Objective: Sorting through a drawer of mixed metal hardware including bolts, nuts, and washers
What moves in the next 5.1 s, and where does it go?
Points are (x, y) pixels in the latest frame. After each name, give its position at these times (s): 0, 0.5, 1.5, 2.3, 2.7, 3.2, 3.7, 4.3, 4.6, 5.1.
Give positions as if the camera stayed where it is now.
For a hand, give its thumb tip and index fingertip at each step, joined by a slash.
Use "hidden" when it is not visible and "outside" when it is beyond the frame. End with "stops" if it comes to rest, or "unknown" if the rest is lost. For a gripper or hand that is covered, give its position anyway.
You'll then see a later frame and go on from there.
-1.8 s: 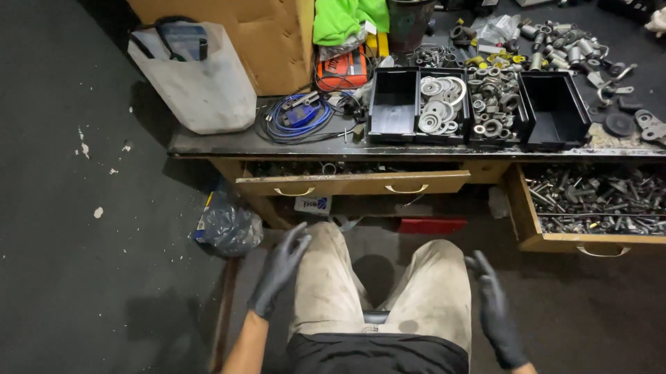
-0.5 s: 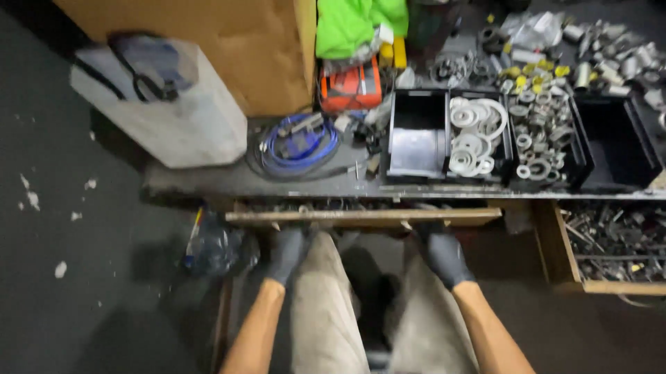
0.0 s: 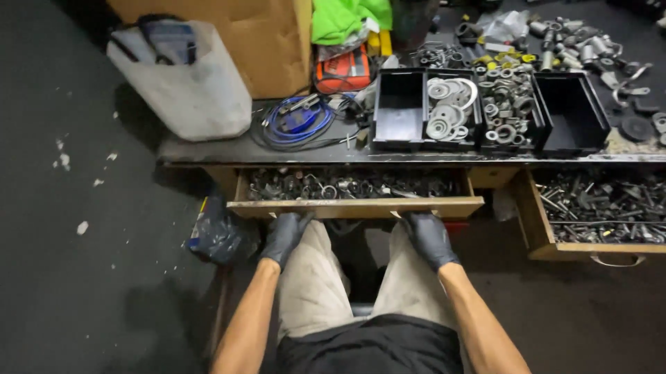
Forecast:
wide wooden drawer of mixed hardware: (355, 191) (359, 220) hidden (354, 249) stops
empty black plastic bin: (400, 108) (400, 108) (400, 108) (400, 108) (400, 108) (388, 117) (368, 115) (358, 110) stops
wider empty black plastic bin: (570, 111) (570, 111) (570, 111) (570, 111) (570, 111) (554, 119) (526, 114) (520, 113) (517, 113) (524, 108)
black bin of large washers: (452, 109) (452, 109) (452, 109) (452, 109) (452, 109) (452, 109) (422, 106) (410, 105) stops
black bin of large nuts: (509, 110) (509, 110) (509, 110) (509, 110) (509, 110) (509, 110) (474, 107) (464, 106) stops
left hand: (311, 216)/(304, 227) (302, 263)/(296, 247) unknown
right hand: (403, 223)/(406, 223) (414, 286)/(410, 281) unknown

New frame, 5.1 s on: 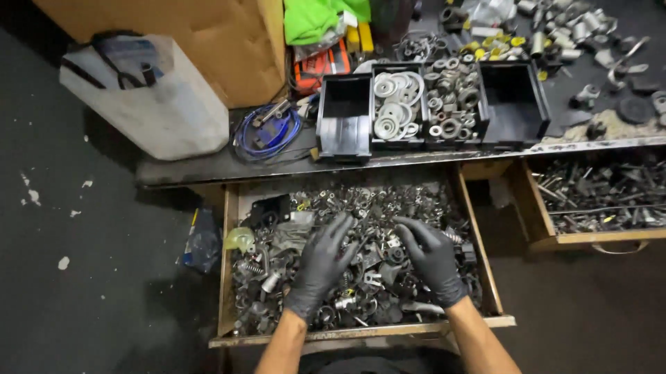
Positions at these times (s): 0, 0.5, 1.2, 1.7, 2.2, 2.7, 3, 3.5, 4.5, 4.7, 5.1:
left hand: (359, 243)/(355, 217) (396, 217)/(391, 202) (425, 213)/(423, 210) (360, 217)/(371, 208) (408, 222)/(405, 213) (401, 212)/(397, 211) (408, 196)/(406, 195) (387, 210)/(386, 201) (387, 222)/(386, 216) (400, 221)/(399, 213) (428, 224)/(428, 208)
right hand: (398, 227)/(394, 220) (407, 258)/(409, 231) (454, 223)/(447, 207) (538, 156)/(549, 148) (526, 168)/(520, 162) (448, 206)/(442, 199) (427, 199)/(424, 200) (449, 185)/(446, 188) (476, 223)/(465, 253) (468, 228)/(458, 249) (451, 213)/(426, 211)

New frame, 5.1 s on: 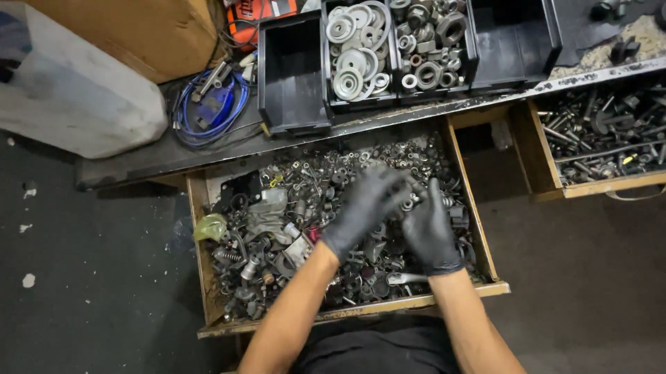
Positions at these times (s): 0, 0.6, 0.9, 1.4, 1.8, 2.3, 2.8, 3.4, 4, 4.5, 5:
handful of metal nuts: (412, 203) (442, 211) (440, 214) (437, 214) (440, 218) (434, 223) (452, 233) (453, 232) (453, 233) (450, 231) (448, 230)
left hand: (409, 194)/(408, 175) (371, 166)/(371, 160) (364, 177)/(370, 156) (381, 185)/(381, 171) (400, 182)/(392, 177) (404, 187)/(405, 181) (371, 173)/(369, 171) (409, 176)/(409, 172) (427, 254)/(434, 201) (350, 171)/(345, 160) (390, 157)/(382, 151)
right hand: (435, 178)/(407, 178) (450, 187)/(437, 197) (447, 193)/(434, 198) (445, 192)/(426, 192) (452, 195)/(431, 193) (449, 197)/(430, 207) (470, 211)/(453, 229) (467, 205)/(447, 221) (466, 208)/(447, 220) (462, 206)/(443, 216) (459, 206)/(438, 216)

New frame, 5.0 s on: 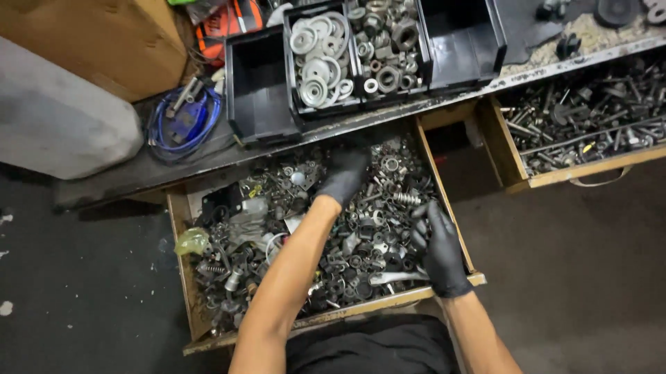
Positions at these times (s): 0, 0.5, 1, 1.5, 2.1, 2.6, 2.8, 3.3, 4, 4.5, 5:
handful of metal nuts: (425, 225) (404, 224) (416, 225) (416, 227) (412, 224) stops
left hand: (366, 159)/(359, 153) (392, 219)/(406, 190) (344, 163)/(339, 156) (399, 143)/(390, 141) (385, 163)/(384, 157) (377, 158)/(375, 161) (372, 158)/(366, 154) (375, 158)/(374, 157) (364, 197)/(364, 182) (361, 225)/(358, 211) (370, 185)/(366, 178)
right hand: (432, 202)/(414, 213) (411, 200)/(396, 207) (420, 209)/(410, 219) (419, 207)/(408, 207) (430, 200)/(409, 199) (426, 199)/(408, 198) (425, 198)/(406, 197) (424, 201)/(405, 198) (423, 200)/(404, 199) (421, 197)/(403, 198) (425, 198)/(404, 203)

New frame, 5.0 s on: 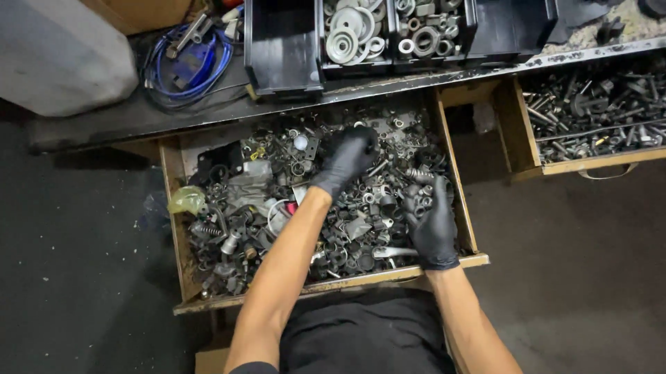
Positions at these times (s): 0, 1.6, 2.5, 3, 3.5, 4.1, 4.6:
few small metal nuts: hidden hidden (382, 160) (388, 167) (400, 163) (399, 168) (391, 164)
left hand: (380, 157)/(376, 149) (352, 153)/(355, 163) (371, 161)/(368, 138) (341, 162)/(344, 143) (341, 160)/(341, 144) (368, 144)/(366, 138) (384, 144)/(384, 135)
right hand: (440, 174)/(417, 178) outside (382, 142)/(372, 137) (410, 142)/(380, 144) (409, 145)/(396, 138) (409, 147)/(393, 142) (406, 138)/(388, 147)

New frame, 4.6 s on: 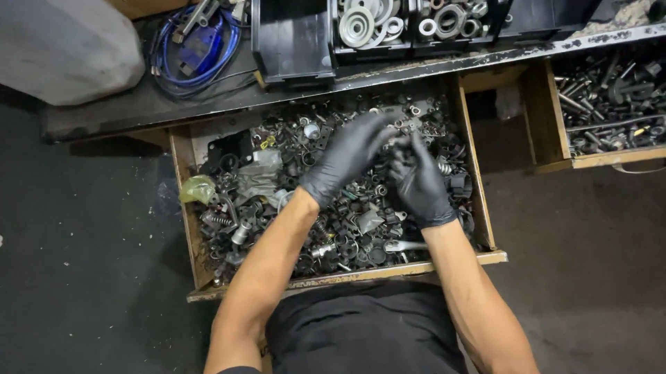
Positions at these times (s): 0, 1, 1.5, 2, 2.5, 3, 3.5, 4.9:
few small metal nuts: (405, 158) hidden hidden hidden hidden (424, 160) (421, 153) (438, 160)
left hand: (398, 137)/(398, 126) (405, 204)/(408, 178) (377, 186)/(372, 147) (356, 159)/(356, 139) (355, 133)/(356, 130) (365, 138)/(363, 138) (409, 148)/(397, 141) (384, 123)/(382, 124)
right hand: (422, 130)/(402, 140) (473, 133)/(451, 153) (474, 133)/(452, 153) (468, 133)/(449, 152) (466, 134)/(445, 150) (444, 134)/(420, 137) (435, 127)/(412, 127) (451, 129)/(433, 144)

